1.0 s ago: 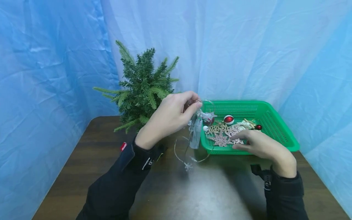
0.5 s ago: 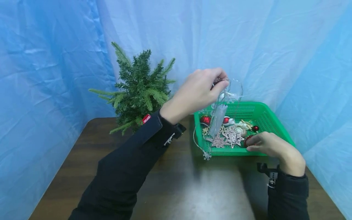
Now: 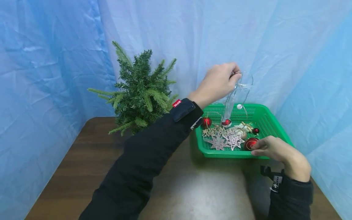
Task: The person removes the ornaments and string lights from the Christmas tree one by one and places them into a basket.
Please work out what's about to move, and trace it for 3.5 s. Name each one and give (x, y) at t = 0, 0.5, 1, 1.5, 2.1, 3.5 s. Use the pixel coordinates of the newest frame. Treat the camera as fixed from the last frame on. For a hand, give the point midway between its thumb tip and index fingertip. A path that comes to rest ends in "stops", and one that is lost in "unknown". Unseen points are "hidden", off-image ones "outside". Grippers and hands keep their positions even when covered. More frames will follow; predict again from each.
clear star string lights with battery box: (231, 104) (230, 109) (229, 120) (228, 126) (227, 132) (230, 139)
left hand: (238, 77) (236, 89) (235, 100) (235, 109) (234, 115) (222, 134)

